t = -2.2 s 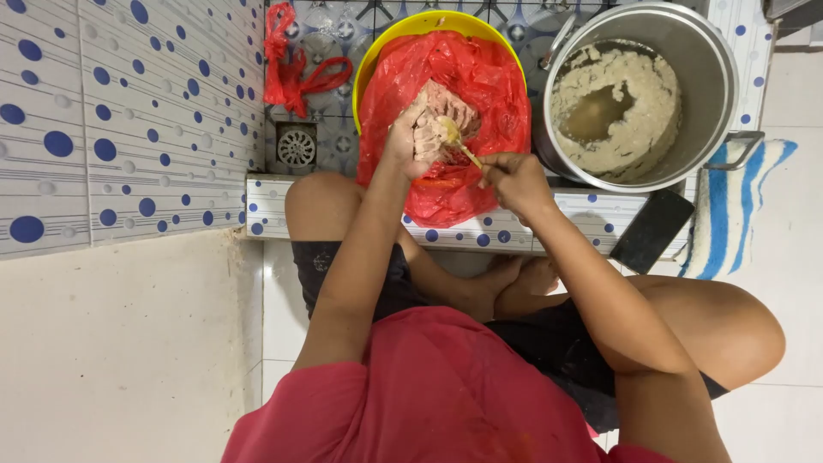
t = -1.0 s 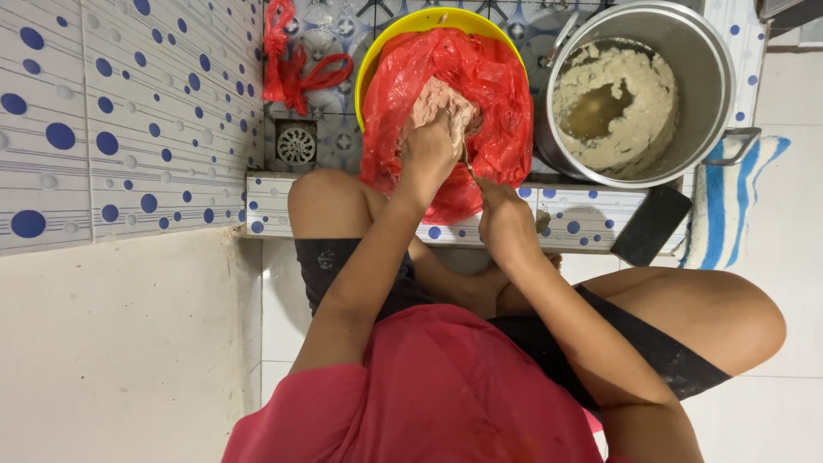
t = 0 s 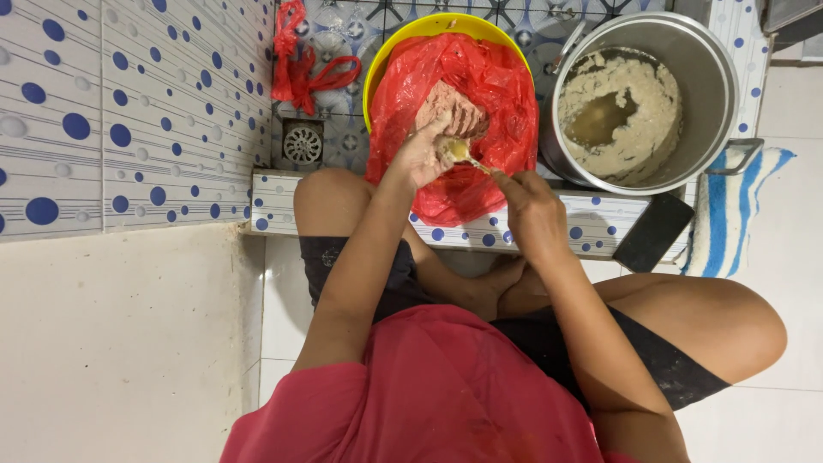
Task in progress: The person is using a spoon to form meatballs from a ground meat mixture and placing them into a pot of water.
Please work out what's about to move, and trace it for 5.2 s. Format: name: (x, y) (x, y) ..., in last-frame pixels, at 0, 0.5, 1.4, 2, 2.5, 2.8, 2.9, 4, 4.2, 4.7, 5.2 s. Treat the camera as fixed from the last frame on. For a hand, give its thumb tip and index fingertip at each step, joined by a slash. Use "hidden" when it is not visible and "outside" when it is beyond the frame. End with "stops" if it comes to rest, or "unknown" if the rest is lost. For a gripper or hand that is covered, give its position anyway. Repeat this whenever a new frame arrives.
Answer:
gold metal spoon: (478, 165) (495, 145) (463, 182) (479, 157) (484, 153) (512, 133) stops
handful of pink ground meat: (441, 149) (447, 134) (439, 139) (448, 155) (443, 149) (427, 125) (432, 126) (451, 127) (447, 126) (450, 123) (453, 121)
left hand: (448, 109)/(449, 131) (451, 108)/(457, 110) (398, 94)/(451, 90) (450, 109)/(474, 144) (451, 98)/(458, 138) (425, 88)/(430, 112) (435, 96)/(432, 112) (483, 132)/(475, 120) (480, 128)/(466, 125) (482, 127)/(476, 111) (498, 136)/(479, 125)
right hand: (515, 187)/(497, 177) (520, 179)/(510, 160) (482, 202)/(471, 191) (513, 178)/(499, 171) (527, 172)/(506, 165) (531, 168)/(524, 153) (533, 165)/(528, 153) stops

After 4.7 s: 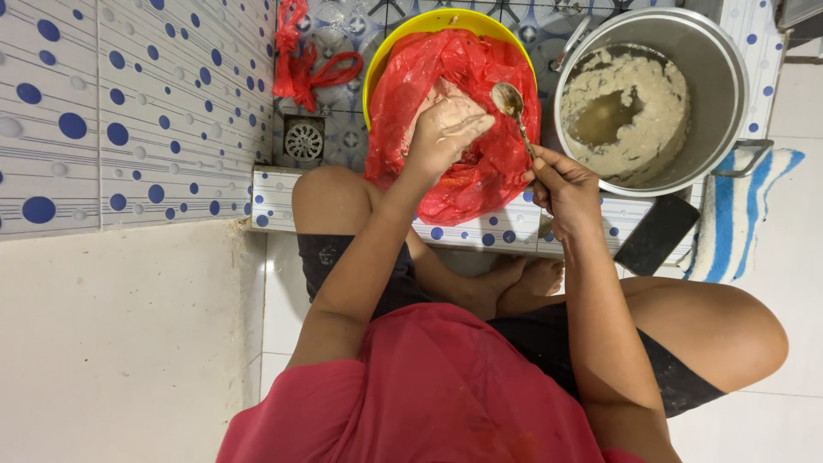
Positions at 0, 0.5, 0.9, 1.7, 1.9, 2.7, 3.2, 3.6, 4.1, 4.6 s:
gold metal spoon: (522, 129) (522, 129) (522, 128) (525, 127) (524, 128) (524, 133) (515, 139) (500, 158) (588, 117) (612, 130)
handful of pink ground meat: (453, 122) (455, 120) (453, 119) (460, 122) (459, 128) (461, 132) (463, 139) (458, 144) (462, 138) (444, 135)
pink meatball: hidden hidden hidden hidden (462, 124) (468, 125) (475, 129) (474, 137) (571, 88) (599, 118)
left hand: (485, 126)/(479, 110) (501, 136)/(482, 124) (483, 132)/(479, 108) (491, 136)/(485, 116) (495, 140)/(483, 121) (503, 146)/(492, 121) (503, 148)/(495, 142) (483, 154)/(477, 146) (473, 148)/(471, 143) (460, 144)/(455, 139)
right hand: (538, 161)/(532, 148) (537, 161)/(533, 148) (537, 160)/(532, 148) (539, 160)/(534, 147) (539, 161)/(534, 147) (550, 167)/(539, 152) (543, 176)/(532, 161) (520, 184)/(510, 172) (604, 145)/(589, 153) (626, 150)/(622, 143)

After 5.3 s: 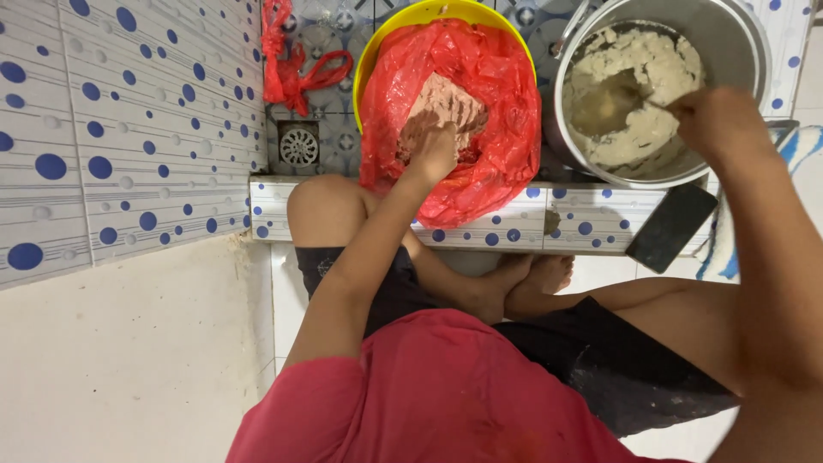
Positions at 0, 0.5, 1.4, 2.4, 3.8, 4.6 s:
gold metal spoon: (649, 103) (645, 113) (655, 106) (605, 124) (533, 118) (528, 117)
handful of pink ground meat: (438, 138) (439, 103) (427, 132) (404, 128) (436, 136) (430, 132)
left hand: (438, 149)/(451, 142) (437, 124)/(446, 91) (429, 148)/(428, 139) (429, 128)/(419, 109) (458, 129)/(461, 128) (446, 131)/(448, 136)
right hand: (681, 117)/(668, 116) (692, 128)/(668, 123) (700, 126)/(679, 120) (650, 145)/(627, 132) (563, 146)/(556, 131) (557, 145)/(550, 130)

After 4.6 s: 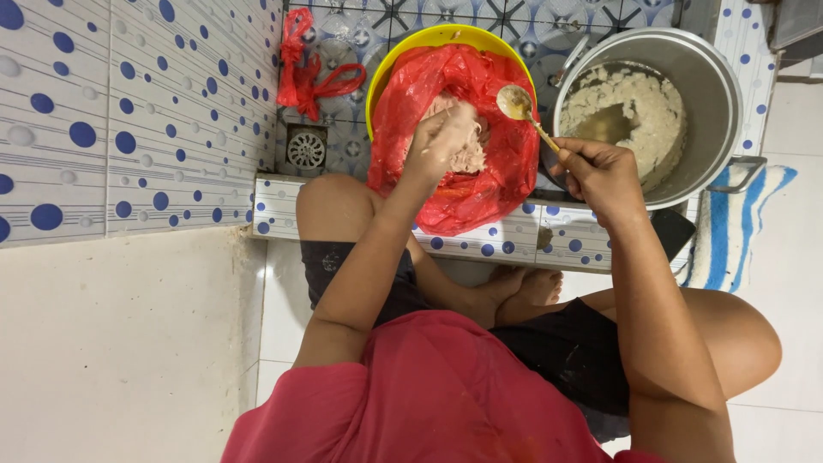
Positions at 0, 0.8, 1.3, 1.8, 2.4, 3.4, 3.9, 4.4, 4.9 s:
gold metal spoon: (538, 127) (538, 128) (538, 128) (538, 128) (538, 127) (521, 130) (509, 159) (557, 154) (624, 134)
handful of pink ground meat: (450, 130) (450, 134) (456, 135) (456, 135) (454, 137) (464, 139) (465, 151) (466, 153) (482, 142)
pink meatball: hidden hidden (458, 131) (458, 131) (459, 131) (468, 132) (481, 146) (506, 149) (506, 149)
left hand: (466, 130)/(466, 136) (471, 141)/(468, 140) (488, 150)/(479, 135) (484, 135)/(486, 138) (495, 147)/(481, 144) (510, 148)/(495, 146) (491, 161)/(491, 154) (480, 169)/(476, 161) (490, 147)/(504, 139)
right hand: (564, 154)/(558, 141) (565, 154)/(559, 141) (565, 154)/(559, 141) (565, 154)/(559, 141) (567, 154)/(560, 142) (558, 171)/(544, 154) (533, 186)/(520, 173) (584, 177)/(576, 166) (642, 162)/(634, 150)

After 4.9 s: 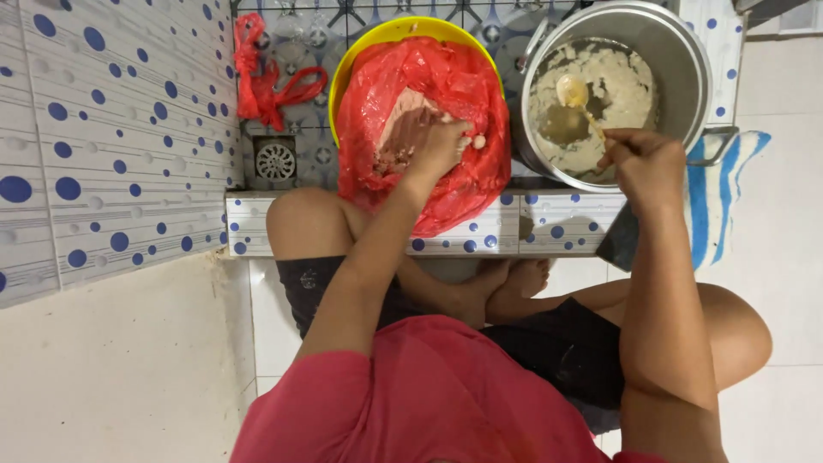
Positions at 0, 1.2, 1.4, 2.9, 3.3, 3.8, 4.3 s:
gold metal spoon: (592, 120) (481, 158) (461, 156) (492, 146) stops
handful of pink ground meat: (451, 136) (395, 138) (394, 143) (408, 144) stops
left hand: (460, 141)/(473, 132) (399, 107)/(418, 117) (409, 116)/(416, 130) (438, 157)/(428, 140) (426, 146)/(426, 133) (439, 155)/(426, 136) (434, 144)/(425, 135)
right hand: (613, 147)/(603, 135) (507, 179)/(490, 170) (492, 179)/(481, 173) (513, 165)/(501, 158) stops

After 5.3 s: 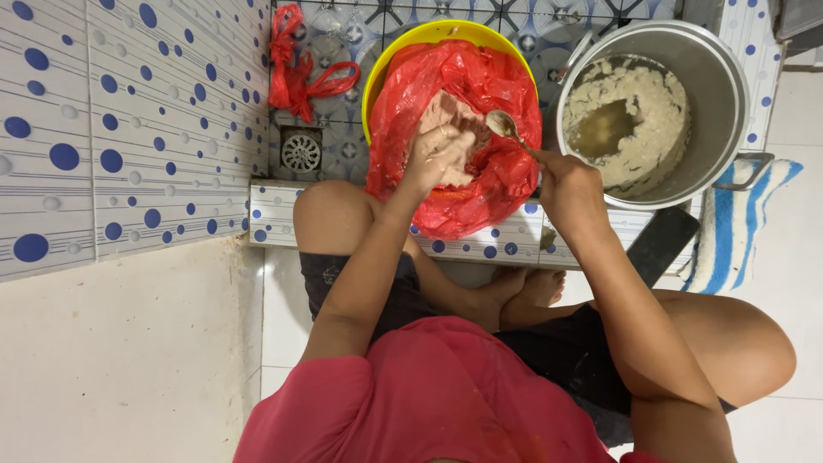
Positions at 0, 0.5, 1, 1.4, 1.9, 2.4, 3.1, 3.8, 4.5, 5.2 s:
gold metal spoon: (521, 141) (496, 146) (486, 161) (495, 161) (610, 144) (568, 117) (493, 173) (514, 164) stops
handful of pink ground meat: (446, 144) (448, 150) (450, 155) (448, 148) (445, 143) (441, 135) (467, 151) (434, 140) (445, 142) (435, 141)
pink meatball: hidden (453, 145) (461, 147) (472, 140) (594, 131) hidden hidden hidden hidden hidden
left hand: (467, 135)/(463, 139) (487, 160)/(474, 145) (479, 160)/(476, 144) (466, 153)/(467, 136) (461, 150)/(453, 145) (475, 142)/(459, 133) (483, 151)/(485, 146) (462, 142)/(451, 131) (468, 136)/(458, 126) (448, 138)/(452, 136)
right hand: (543, 166)/(531, 153) (527, 180)/(514, 163) (507, 190)/(495, 175) (527, 186)/(515, 175) (622, 162)/(616, 154) (584, 140)/(577, 131) (513, 186)/(506, 178) (534, 180)/(524, 173) stops

